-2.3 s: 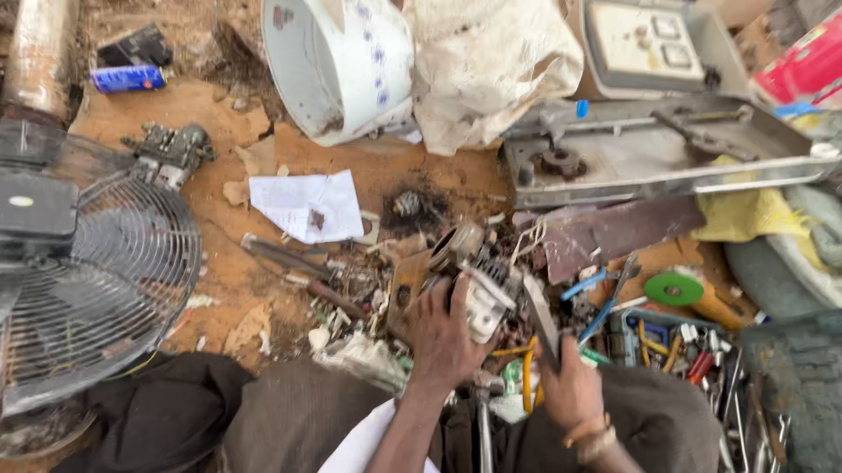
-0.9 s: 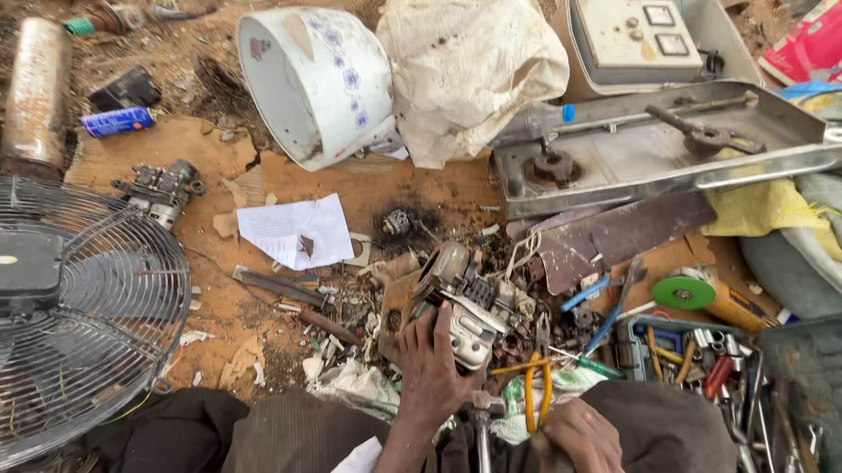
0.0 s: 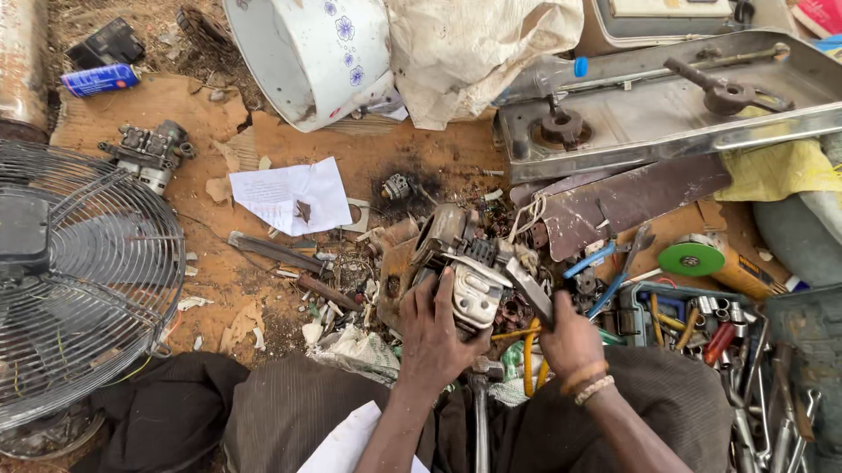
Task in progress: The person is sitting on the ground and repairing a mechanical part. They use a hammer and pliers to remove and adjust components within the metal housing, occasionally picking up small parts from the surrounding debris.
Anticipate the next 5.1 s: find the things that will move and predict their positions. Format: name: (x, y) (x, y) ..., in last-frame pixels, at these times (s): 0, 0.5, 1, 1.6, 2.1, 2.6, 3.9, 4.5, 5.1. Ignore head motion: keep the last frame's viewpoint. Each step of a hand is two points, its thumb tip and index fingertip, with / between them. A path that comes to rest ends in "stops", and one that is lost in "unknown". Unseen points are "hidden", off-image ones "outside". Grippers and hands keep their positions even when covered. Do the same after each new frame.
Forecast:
small metal engine: (451, 271) (454, 270) (447, 271) (452, 263) (465, 291) (455, 289) (429, 282) (428, 284) (447, 290)
flat steel chisel: (531, 293) (532, 322) (536, 313) stops
left hand: (495, 337)/(447, 274) (500, 322)/(454, 262) (429, 285)/(386, 252) (379, 283)/(387, 248) (469, 364)/(420, 252) (458, 354)/(406, 251) (384, 293)/(372, 244) (378, 296)/(368, 250) (420, 308)/(390, 252)
right hand: (545, 339)/(555, 314) (520, 334)/(536, 330) (532, 257)/(516, 264) (506, 308)/(520, 265) (506, 334)/(525, 293) (497, 336)/(516, 293) (454, 340)/(501, 249) (460, 337)/(480, 249) (470, 356)/(507, 267)

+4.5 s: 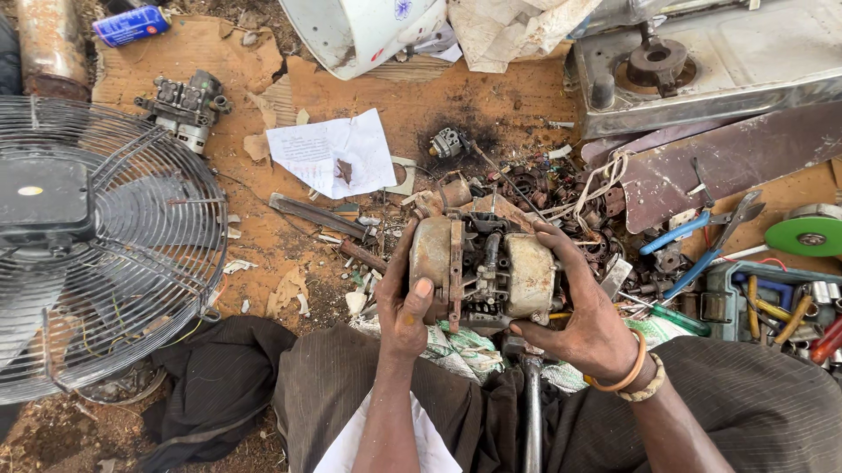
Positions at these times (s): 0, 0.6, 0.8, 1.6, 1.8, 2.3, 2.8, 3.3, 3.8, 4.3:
small metal engine: (482, 269) (506, 281) (513, 277) (502, 262) (502, 262) (502, 262) (502, 262) (501, 259) (510, 251) (509, 250)
left hand: (424, 285)/(413, 225) (474, 310)/(439, 235) (546, 327)/(499, 247) (417, 271)/(423, 263) (397, 260)/(381, 236) (401, 259)/(380, 235) (418, 303)/(432, 238) (524, 317)/(487, 247) (526, 301)/(497, 238) (527, 299)/(495, 238)
right hand: (516, 332)/(547, 231) (529, 357)/(578, 252) (532, 344)/(575, 245) (536, 362)/(534, 343) (548, 374)/(542, 351) (743, 300)/(764, 300) (822, 322)/(811, 312) (607, 287)/(604, 261) (590, 260)/(597, 244) (570, 266)/(572, 227)

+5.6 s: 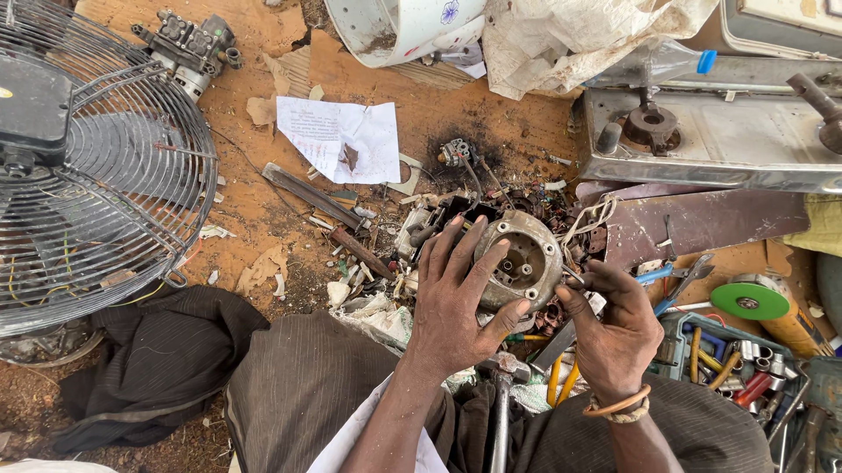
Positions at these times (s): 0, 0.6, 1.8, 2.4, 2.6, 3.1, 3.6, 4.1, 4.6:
thin metal hex key: (572, 275) (573, 278) (573, 271) (572, 278) (575, 266) (585, 271) (575, 275) (618, 283) (656, 340)
left hand: (524, 308)/(503, 247) (525, 310)/(502, 247) (524, 307)/(504, 244) (524, 308)/(502, 245) (524, 308)/(503, 246) (524, 308)/(504, 245) (524, 307)/(503, 245) (533, 311)/(514, 247) (540, 313)/(531, 297)
right hand: (564, 294)/(593, 262) (566, 291)/(605, 255) (564, 294)/(615, 245) (565, 295)/(617, 244) (570, 286)/(616, 243) (562, 297)/(610, 251) (570, 288)/(597, 259) (625, 290)/(636, 277) (662, 329)/(673, 315)

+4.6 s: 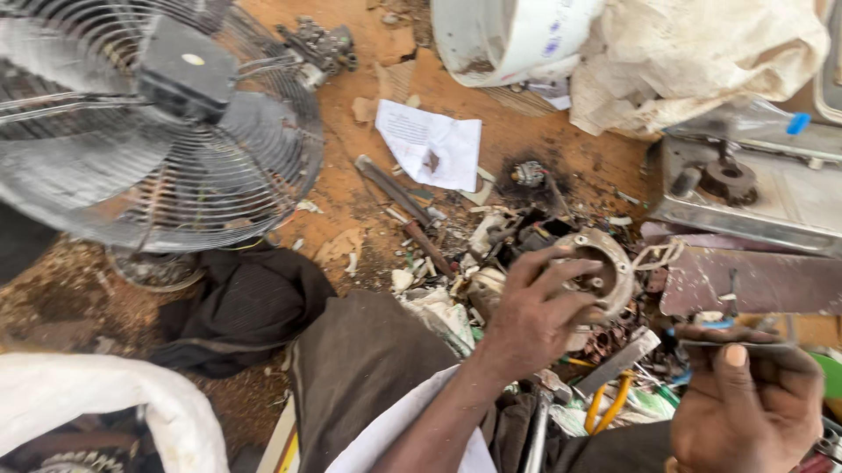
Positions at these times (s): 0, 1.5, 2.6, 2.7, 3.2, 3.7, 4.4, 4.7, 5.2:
small metal engine: (566, 276) (493, 242) (533, 277) (533, 277) (533, 277) (533, 277) (533, 277) (533, 277) (545, 269)
thin metal hex key: (737, 344) (234, 325) (597, 322) (600, 327) (584, 293) (584, 293) (584, 293) (584, 293) (551, 279)
black cloth with gray stripe: (247, 306) (243, 302) (273, 310) (278, 310) (305, 289) (377, 263) (301, 250) (299, 261) (299, 261)
left hand: (605, 323)/(599, 307) (463, 236)/(470, 213) (394, 284)/(365, 239) (388, 294)/(367, 255) (362, 233)/(358, 240) (396, 242)/(407, 232) (270, 228)/(238, 238) (454, 243)/(443, 231) (534, 285)/(539, 274)
right hand: (734, 349)/(747, 339) (267, 316)/(245, 311) (571, 302)/(584, 289) (572, 304)/(586, 293) (601, 278)/(614, 265) (494, 268)/(425, 251) (587, 295)/(612, 285) (595, 318)/(609, 298) (565, 294)/(610, 257)

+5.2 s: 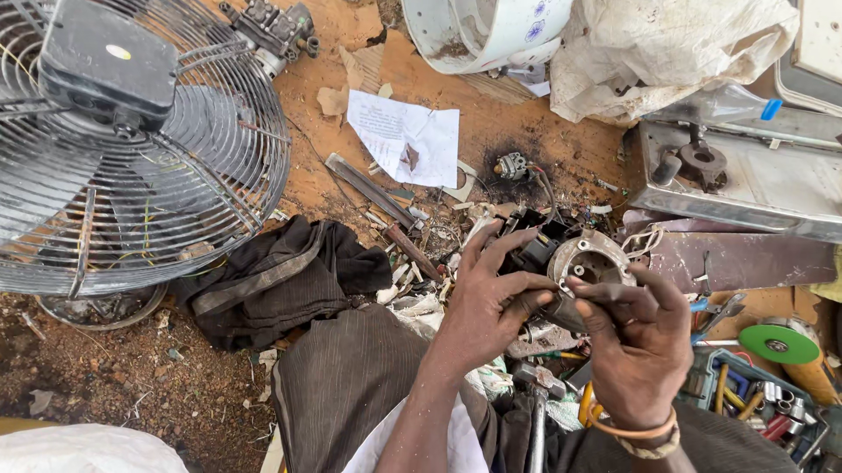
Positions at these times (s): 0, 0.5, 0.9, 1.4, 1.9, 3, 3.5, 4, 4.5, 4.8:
left hand: (548, 298)/(553, 286) (530, 281)/(530, 269) (520, 267)/(521, 258) (544, 299)/(549, 281) (562, 314)/(560, 291) (560, 313)/(565, 295) (564, 309)/(561, 291) (568, 320)/(557, 296) stops
right hand: (584, 308)/(632, 267) (565, 303)/(580, 275) (566, 299)/(585, 275) (566, 302)/(568, 273) (583, 343)/(575, 286) (523, 439)/(524, 394) (574, 318)/(560, 287) (579, 291)/(587, 276) (563, 311)/(581, 286) (583, 301)/(591, 278)

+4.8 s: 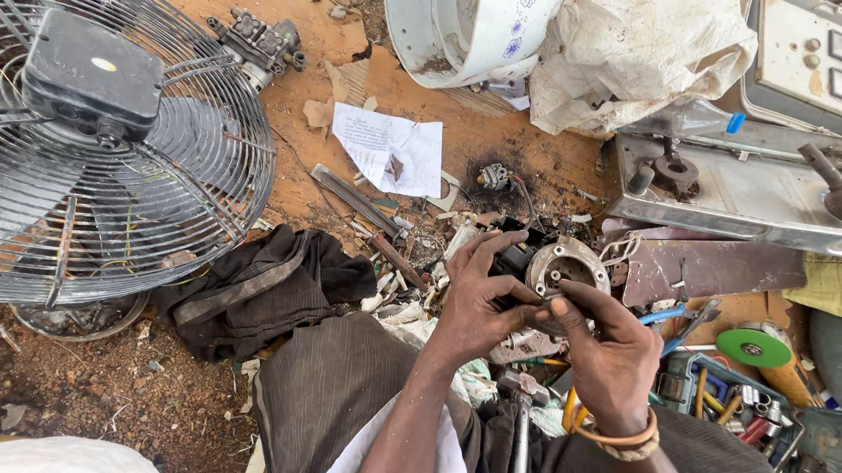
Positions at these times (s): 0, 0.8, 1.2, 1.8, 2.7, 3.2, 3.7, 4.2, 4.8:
right hand: (557, 306)/(565, 283) (541, 329)/(543, 322) (563, 299)/(573, 279) (566, 309)/(574, 292) (567, 302)/(579, 290) (547, 312)/(561, 309) (561, 290)/(570, 284) (562, 304)/(569, 297) (590, 303)/(589, 292)

